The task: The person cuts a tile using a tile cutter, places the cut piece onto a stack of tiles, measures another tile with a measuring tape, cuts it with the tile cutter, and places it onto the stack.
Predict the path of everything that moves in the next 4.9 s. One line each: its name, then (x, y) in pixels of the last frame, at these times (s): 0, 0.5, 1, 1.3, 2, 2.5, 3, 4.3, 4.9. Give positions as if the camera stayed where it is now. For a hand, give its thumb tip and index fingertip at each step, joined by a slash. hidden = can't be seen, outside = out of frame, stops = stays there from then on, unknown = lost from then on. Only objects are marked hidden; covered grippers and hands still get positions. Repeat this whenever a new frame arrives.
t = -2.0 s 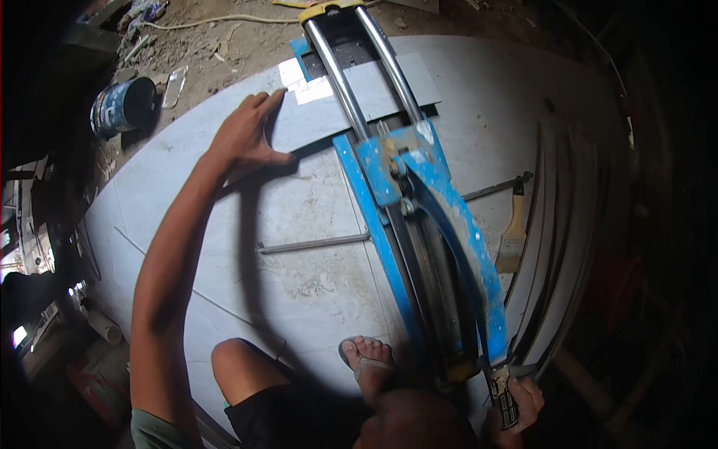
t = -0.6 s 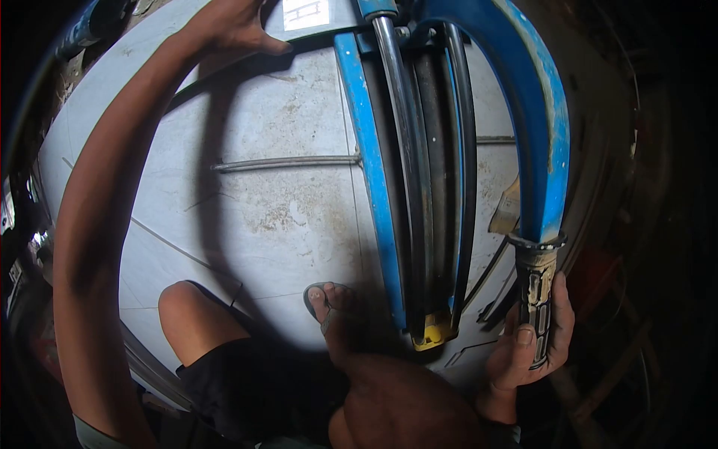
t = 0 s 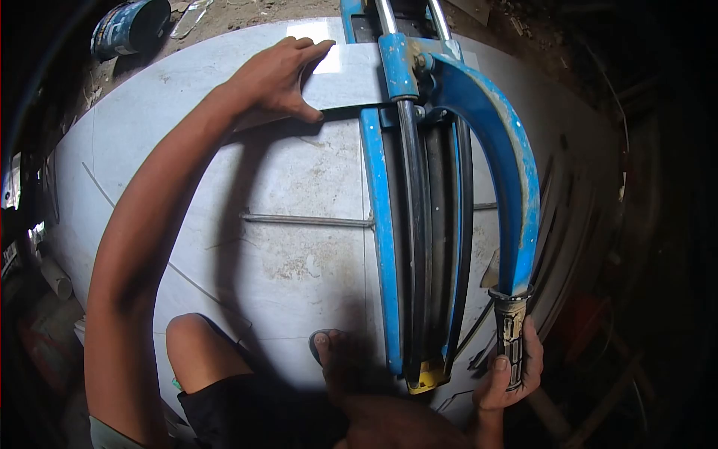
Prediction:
blue tile cutter lever with rubber grip: (516, 185) (518, 185) (516, 184) (517, 185) (521, 163) (527, 167) (527, 218) (490, 182) (462, 165)
right hand: (496, 363)/(528, 319) (495, 365)/(525, 321) (494, 364)/(528, 320) (494, 364)/(527, 320) (508, 344)/(534, 295) (534, 282)/(557, 229) (521, 289)/(542, 244) (330, 353)/(322, 335) (333, 355)/(326, 335)

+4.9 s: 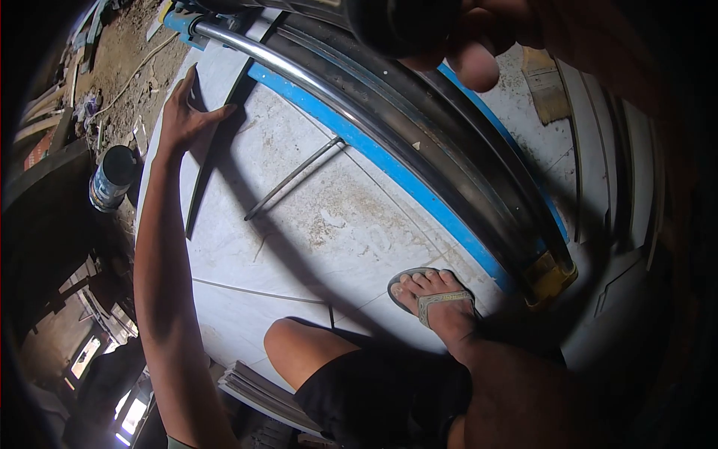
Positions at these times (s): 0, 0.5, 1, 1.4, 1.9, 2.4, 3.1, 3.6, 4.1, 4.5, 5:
blue tile cutter lever with rubber grip: (398, 20) (450, 2) outside outside outside outside outside outside outside outside outside
right hand: (420, 300)/(401, 281) (416, 297)/(402, 281) outside (574, 177)/(493, 34) (547, 175)/(477, 46) (560, 186)/(490, 60) (504, 166)/(484, 68) (294, 16)/outside unknown

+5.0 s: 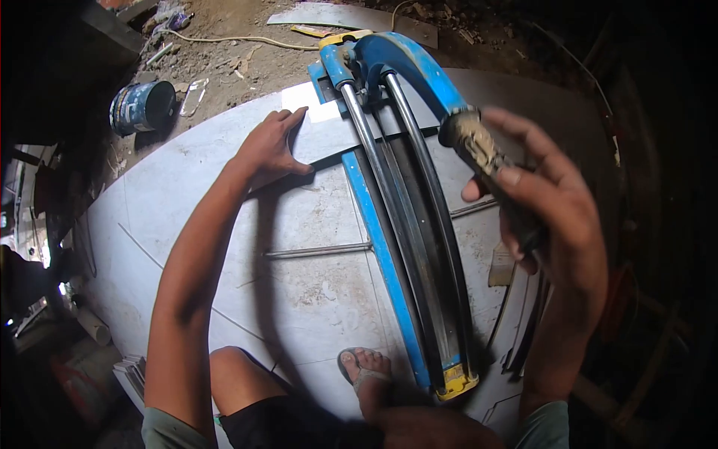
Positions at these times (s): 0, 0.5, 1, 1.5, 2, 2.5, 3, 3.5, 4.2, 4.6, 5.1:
blue tile cutter lever with rubber grip: (443, 92) (426, 107) stops
narrow white tile strip: (297, 141) (209, 192) (50, 286) (65, 411) hidden hidden hidden hidden hidden hidden hidden
small white tile offcut: hidden hidden hidden hidden hidden hidden hidden (476, 107) (473, 121) hidden hidden
left hand: (303, 173)/(304, 106) (233, 213)/(208, 142) (24, 256)/(30, 213) unknown
right hand: (508, 167)/(491, 120) (557, 191)/(576, 152) (203, 372)/(196, 336) (118, 422)/(119, 412) unknown

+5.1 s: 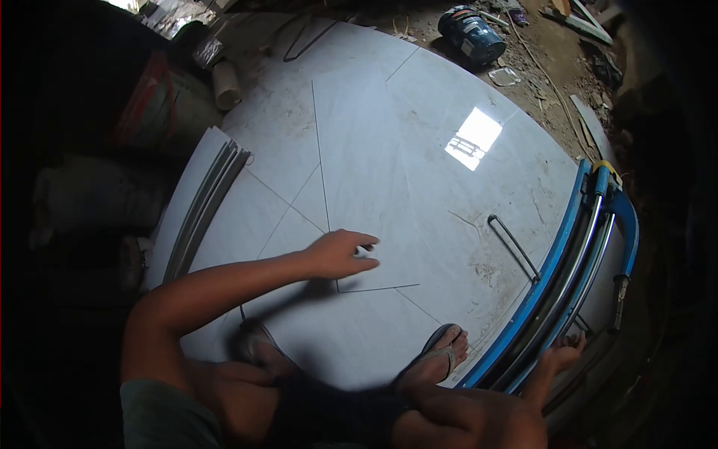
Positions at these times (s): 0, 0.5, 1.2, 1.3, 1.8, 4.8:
wide white tile: (365, 185) (364, 192) (366, 164) (363, 164) (358, 177) (522, 310)
left hand: (375, 266)/(373, 242) (336, 270)/(319, 230) (361, 273)/(327, 238) (357, 264)/(324, 237) (320, 222)/(336, 232) (504, 339)/(487, 332)
right hand: (584, 336)/(582, 332) (428, 292)/(446, 268) (393, 274)/(427, 255) (387, 275)/(421, 253) (385, 241)/(399, 251) (653, 301)/(655, 298)

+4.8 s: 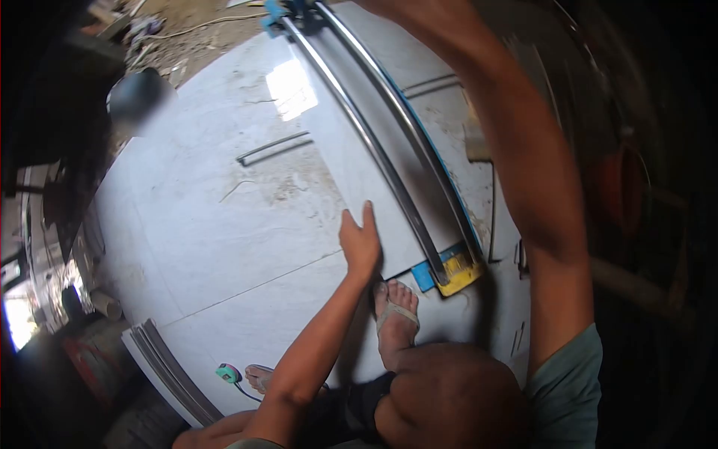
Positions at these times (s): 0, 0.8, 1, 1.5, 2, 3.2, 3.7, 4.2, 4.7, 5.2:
wide white tile: (368, 157) (361, 133) (366, 133) (369, 133) (372, 131) (376, 155) (382, 148) (381, 148) (360, 143) (362, 145)
left hand: (366, 203)/(356, 215) (348, 187)/(331, 175) (346, 177)/(334, 162) (355, 171)/(340, 155) (352, 169)/(339, 152) (355, 174)/(342, 168) (382, 214)/(378, 228) stops
right hand: outside (524, 170)/(497, 163) (456, 178)/(455, 174) (447, 183)/(449, 166) (442, 172)/(448, 161) (445, 174)/(449, 167) (452, 181)/(450, 182) (455, 185)/(453, 184) (513, 230)/(478, 156) (396, 26)/(387, 47)

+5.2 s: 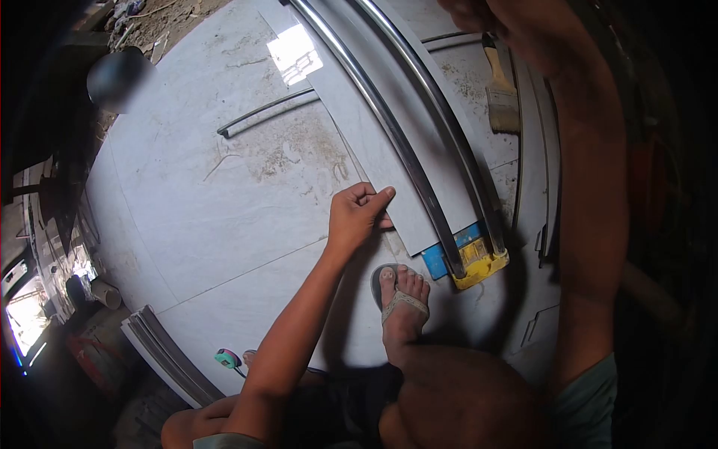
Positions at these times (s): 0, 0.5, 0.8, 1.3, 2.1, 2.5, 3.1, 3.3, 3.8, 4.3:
wide white tile: (365, 107) (383, 104) (383, 103) (382, 103) (379, 100) stops
left hand: (391, 189)/(381, 205) (393, 189)/(380, 206) (392, 190)/(381, 206) (364, 158)/(365, 170) (362, 147)/(359, 153) stops
right hand: outside outside outside (440, 55)/(449, 56) (435, 85)/(441, 88) stops

